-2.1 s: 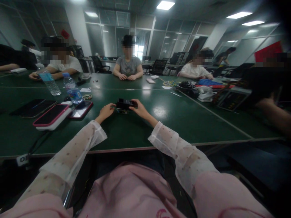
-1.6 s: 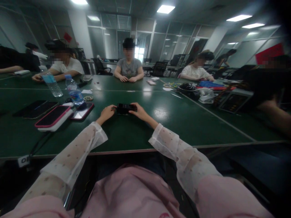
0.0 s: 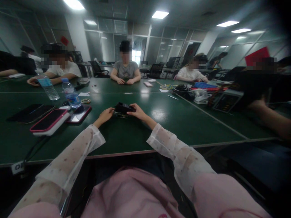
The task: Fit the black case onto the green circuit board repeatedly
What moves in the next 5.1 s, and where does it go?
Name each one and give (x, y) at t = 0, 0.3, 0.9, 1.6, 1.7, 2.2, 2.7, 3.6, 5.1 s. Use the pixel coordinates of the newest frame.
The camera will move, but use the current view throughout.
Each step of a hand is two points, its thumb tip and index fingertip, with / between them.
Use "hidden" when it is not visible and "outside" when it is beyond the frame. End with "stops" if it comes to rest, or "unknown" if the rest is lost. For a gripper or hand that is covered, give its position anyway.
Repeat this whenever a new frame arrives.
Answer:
black case: (125, 108) (134, 100) (135, 106) (134, 106) (134, 106) (134, 106) (134, 106) (125, 110) (124, 113)
left hand: (113, 111)/(116, 110) (113, 112)/(116, 111) (114, 113)/(116, 112) (114, 113)/(116, 112) (114, 113)/(116, 113) (115, 119)/(117, 113) (118, 119)/(118, 113) stops
right hand: (127, 113)/(130, 106) (135, 104)/(140, 100) (136, 110)/(139, 105) (136, 108)/(140, 103) (136, 108)/(140, 103) (136, 109)/(139, 104) (136, 110)/(139, 105) (128, 114)/(129, 107) (127, 117)/(127, 109)

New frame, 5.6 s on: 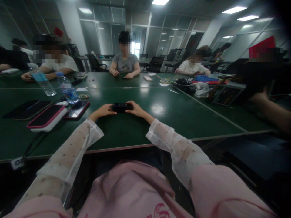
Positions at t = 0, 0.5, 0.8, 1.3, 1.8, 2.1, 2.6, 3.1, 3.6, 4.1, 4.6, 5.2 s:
black case: (122, 107) (124, 102) (135, 94) (136, 100) (136, 100) (136, 100) (136, 100) (129, 97) (124, 105) stops
left hand: (116, 114)/(115, 108) (117, 113)/(116, 109) (117, 113)/(116, 109) (117, 113)/(116, 109) (113, 104)/(114, 102) (113, 107)/(114, 103) (114, 108)/(114, 104) (114, 110)/(115, 103) (114, 107)/(115, 103) (118, 109)/(117, 103) stops
right hand: (126, 112)/(127, 104) (127, 106)/(129, 99) (135, 99)/(140, 94) (136, 104)/(142, 97) (136, 103)/(141, 97) (137, 103)/(141, 98) (137, 104)/(140, 98) (131, 102)/(133, 95) (128, 110)/(127, 102) stops

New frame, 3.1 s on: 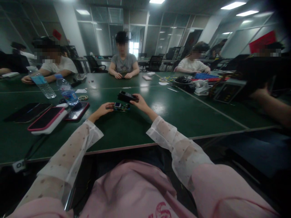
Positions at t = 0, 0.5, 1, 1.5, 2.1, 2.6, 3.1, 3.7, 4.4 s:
black case: (128, 97) (123, 106) (123, 106) (123, 106) (123, 107) (123, 107) (123, 107) (124, 102) (136, 99)
right hand: (130, 102)/(132, 95) (127, 110)/(127, 102) (127, 112)/(126, 104) (127, 112)/(126, 104) (127, 112)/(126, 104) (127, 112)/(126, 104) (126, 112)/(127, 104) (127, 107)/(128, 99) (137, 103)/(140, 98)

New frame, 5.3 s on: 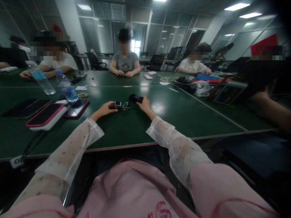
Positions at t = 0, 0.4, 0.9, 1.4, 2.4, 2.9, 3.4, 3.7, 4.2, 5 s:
black case: (136, 99) (128, 96) (124, 104) (123, 105) (123, 105) (124, 104) (125, 102) (132, 93) (138, 97) (136, 99)
right hand: (138, 103)/(141, 97) (130, 101)/(133, 94) (127, 109)/(128, 100) (127, 110)/(127, 102) (127, 111)/(127, 102) (127, 110)/(128, 102) (128, 106)/(130, 99) (132, 98)/(137, 93) (137, 100)/(143, 95) (136, 105)/(142, 98)

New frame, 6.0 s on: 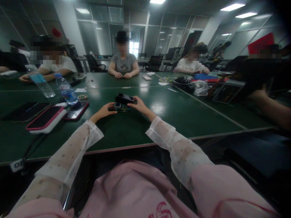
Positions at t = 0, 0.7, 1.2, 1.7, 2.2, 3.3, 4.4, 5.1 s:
black case: (126, 99) (123, 107) stops
right hand: (128, 105)/(131, 100) (126, 113)/(128, 104) stops

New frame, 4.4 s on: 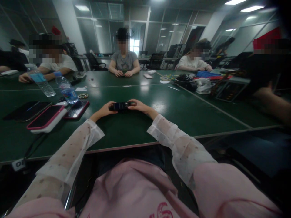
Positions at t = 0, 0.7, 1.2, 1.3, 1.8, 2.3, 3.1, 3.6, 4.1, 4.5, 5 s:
black case: (122, 106) (122, 106) (122, 106) (123, 106) (123, 106) (132, 93) (134, 99) (134, 99) (134, 99) (134, 96) (124, 101)
right hand: (128, 108)/(127, 103) (129, 110)/(127, 102) (128, 111)/(128, 104) (128, 110)/(128, 105) (128, 110)/(127, 103) (134, 96)/(136, 93) (135, 103)/(139, 96) (135, 103)/(138, 97) (136, 103)/(139, 97) (135, 101)/(139, 96) (128, 105)/(128, 98)

